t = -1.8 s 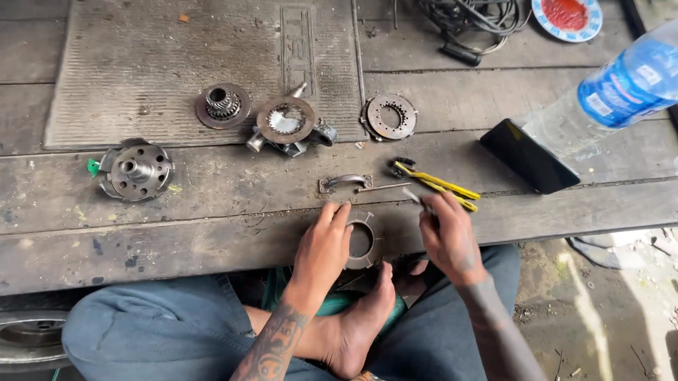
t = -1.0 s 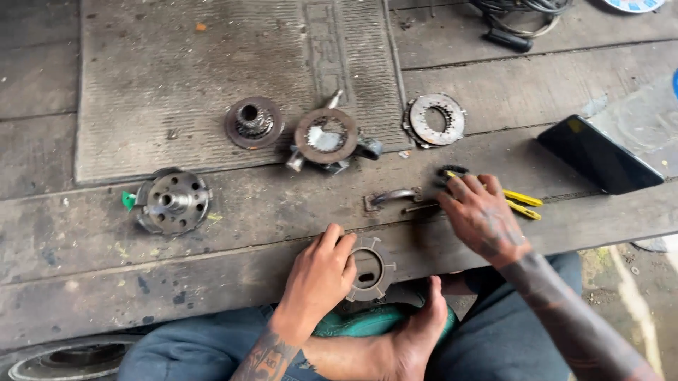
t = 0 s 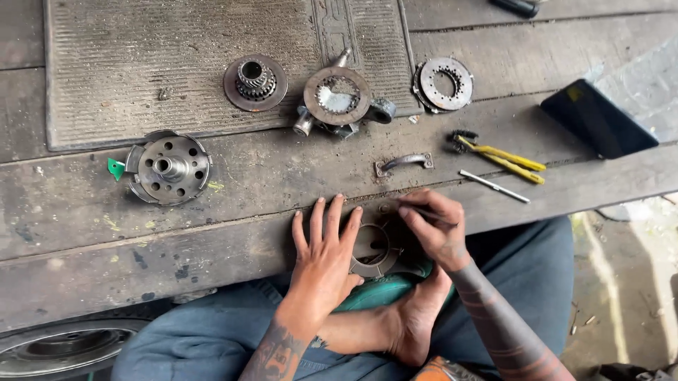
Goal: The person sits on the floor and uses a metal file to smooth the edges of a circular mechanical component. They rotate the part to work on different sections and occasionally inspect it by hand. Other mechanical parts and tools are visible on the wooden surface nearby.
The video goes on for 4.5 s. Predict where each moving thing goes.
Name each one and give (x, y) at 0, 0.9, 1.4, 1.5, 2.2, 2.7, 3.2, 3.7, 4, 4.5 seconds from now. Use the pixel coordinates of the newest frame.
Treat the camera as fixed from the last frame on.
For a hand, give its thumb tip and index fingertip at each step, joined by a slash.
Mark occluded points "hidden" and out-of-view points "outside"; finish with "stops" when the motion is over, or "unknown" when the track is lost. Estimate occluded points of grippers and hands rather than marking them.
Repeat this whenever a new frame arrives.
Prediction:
grooved clutch friction ring: (368, 244) (391, 225) (389, 223) (389, 221) (388, 226) (388, 228) (386, 227) (387, 226) (385, 221) (384, 218)
long rusty nail: (422, 211) (427, 192) (412, 197) (414, 191) (409, 184) (407, 186) (411, 188) (427, 181) (417, 187) (431, 181)
left hand: (360, 280)/(358, 211) (411, 263)/(385, 194) (404, 261)/(384, 192) (398, 262)/(381, 193) (411, 257)/(377, 197) (412, 256)/(377, 196) (411, 255)/(377, 195) (409, 255)/(375, 192) (406, 250)/(373, 188) (406, 247)/(373, 187)
right hand: (401, 209)/(401, 202) (406, 196)/(405, 197) (394, 202)/(397, 197) (394, 195)/(397, 192) (390, 193)/(394, 190) (390, 194)/(394, 190) (390, 195)/(396, 194) (401, 187)/(406, 191) (394, 195)/(400, 197) (402, 184)/(407, 192)

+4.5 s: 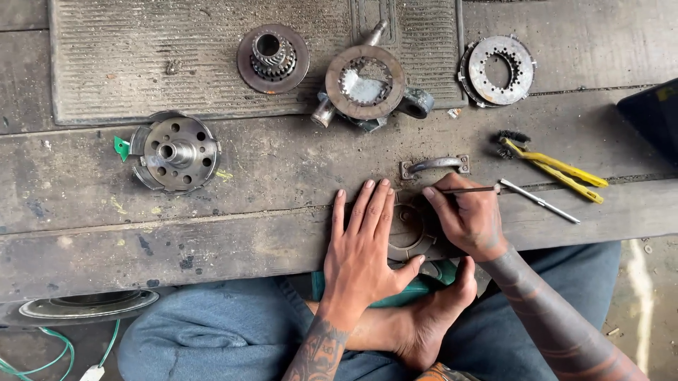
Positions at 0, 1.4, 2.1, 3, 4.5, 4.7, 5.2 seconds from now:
grooved clutch friction ring: (403, 226) (404, 229) (405, 231) (402, 231) (404, 234) (401, 236) outside
long rusty nail: (463, 190) (446, 207) (476, 213) (453, 221) (462, 218) (525, 233) (507, 312)
left hand: (423, 260)/(393, 190) (424, 264)/(395, 194) (424, 266)/(394, 196) (424, 266)/(395, 195) (423, 267)/(395, 197) (419, 269)/(393, 202) outside
right hand: (428, 187)/(433, 196) (417, 197)/(425, 198) (431, 190)/(435, 198) (417, 199)/(423, 201) (420, 185)/(429, 187) (450, 172)/(451, 178) (444, 193)/(442, 172)

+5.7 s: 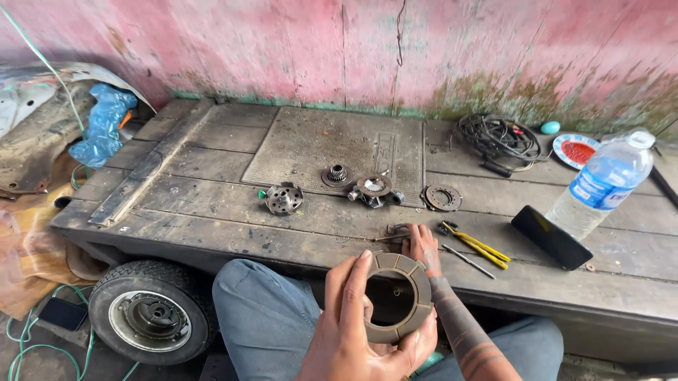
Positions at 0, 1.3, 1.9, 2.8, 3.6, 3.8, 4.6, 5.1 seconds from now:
grooved clutch friction ring: (389, 297) outside outside outside outside (475, 380) (454, 300) (421, 259)
left hand: (425, 319)/(363, 251) outside/(475, 351) outside/(448, 378) outside/(451, 374) (427, 365)/(430, 350) (426, 366)/(430, 353) (428, 305)/(424, 295) (415, 280)/(406, 264)
right hand: (405, 243)/(406, 228) outside outside outside outside outside (481, 306)/(479, 317) (437, 268)/(437, 271)

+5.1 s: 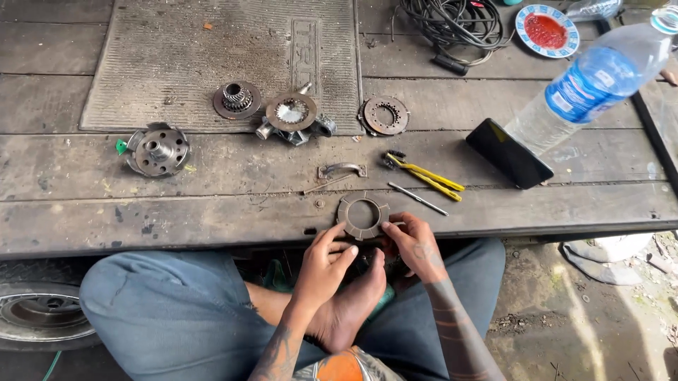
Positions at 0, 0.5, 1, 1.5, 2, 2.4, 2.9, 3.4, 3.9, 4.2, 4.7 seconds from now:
thin silver metal file: (417, 199) (412, 191) (372, 214) (374, 220) (374, 223) (372, 225) (377, 214) (377, 222) stops
left hand: (356, 249)/(345, 224) (348, 244)/(348, 211) (358, 229)/(353, 199) (363, 231)/(355, 198) (364, 232)/(356, 196) (359, 230)/(357, 202) (364, 234)/(356, 199) (366, 232)/(353, 193) stops
right hand: (382, 224)/(382, 223) (411, 192)/(415, 190) (374, 219)/(369, 196) (377, 226)/(370, 201) (378, 230)/(370, 204) (378, 241)/(370, 204) (377, 219)/(373, 197) (378, 227)/(372, 205) (379, 228)/(372, 202) (376, 221)/(370, 198) (378, 225)/(375, 207)

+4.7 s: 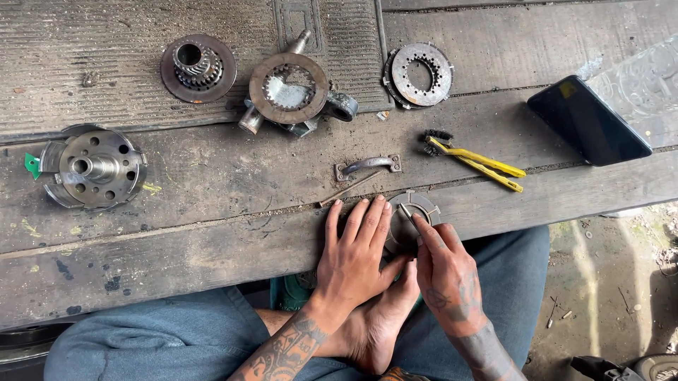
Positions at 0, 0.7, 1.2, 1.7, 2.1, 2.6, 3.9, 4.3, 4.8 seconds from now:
thin silver metal file: (418, 232) (417, 232) (416, 227) (408, 213) (442, 235) (419, 235) (417, 237) (416, 234) (417, 231)
left hand: (408, 255)/(388, 204) (411, 256)/(389, 203) (406, 252)/(391, 203) (402, 259)/(394, 208) (405, 261)/(395, 214) (401, 265)/(396, 210) (414, 265)/(396, 206) (409, 265)/(397, 206) (409, 270)/(396, 209)
right hand: (423, 241)/(416, 215) (424, 245)/(415, 216) (421, 253)/(412, 212) (413, 235)/(401, 200) (442, 246)/(441, 228) (419, 241)/(412, 217) (416, 241)/(412, 216) (416, 239)/(411, 212) (417, 234)/(409, 215)

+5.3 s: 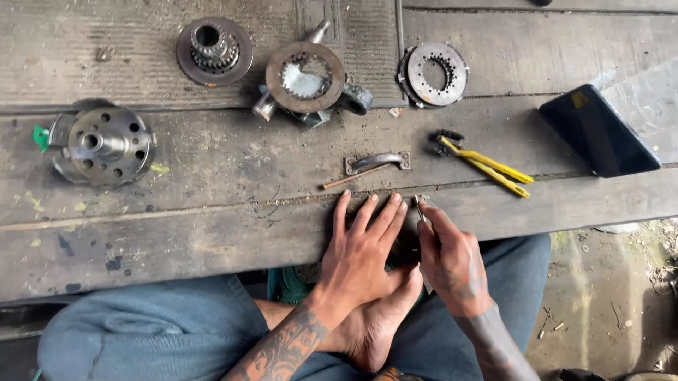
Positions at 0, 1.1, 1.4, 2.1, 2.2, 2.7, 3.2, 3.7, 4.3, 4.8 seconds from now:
left hand: (417, 267)/(405, 204) (408, 266)/(405, 203) (408, 266)/(405, 205) (400, 268)/(405, 208) (403, 268)/(405, 207) (416, 266)/(404, 205) (416, 263)/(405, 203) (417, 261)/(404, 203) (411, 274)/(406, 213) (410, 267)/(407, 212)
right hand: (423, 227)/(419, 206) (422, 234)/(415, 215) (423, 235)/(417, 216) (423, 229)/(414, 209) (423, 229)/(415, 212) (425, 241)/(423, 220) (418, 237)/(417, 214) (419, 237)/(416, 214) (415, 213)/(410, 196) (421, 240)/(418, 212)

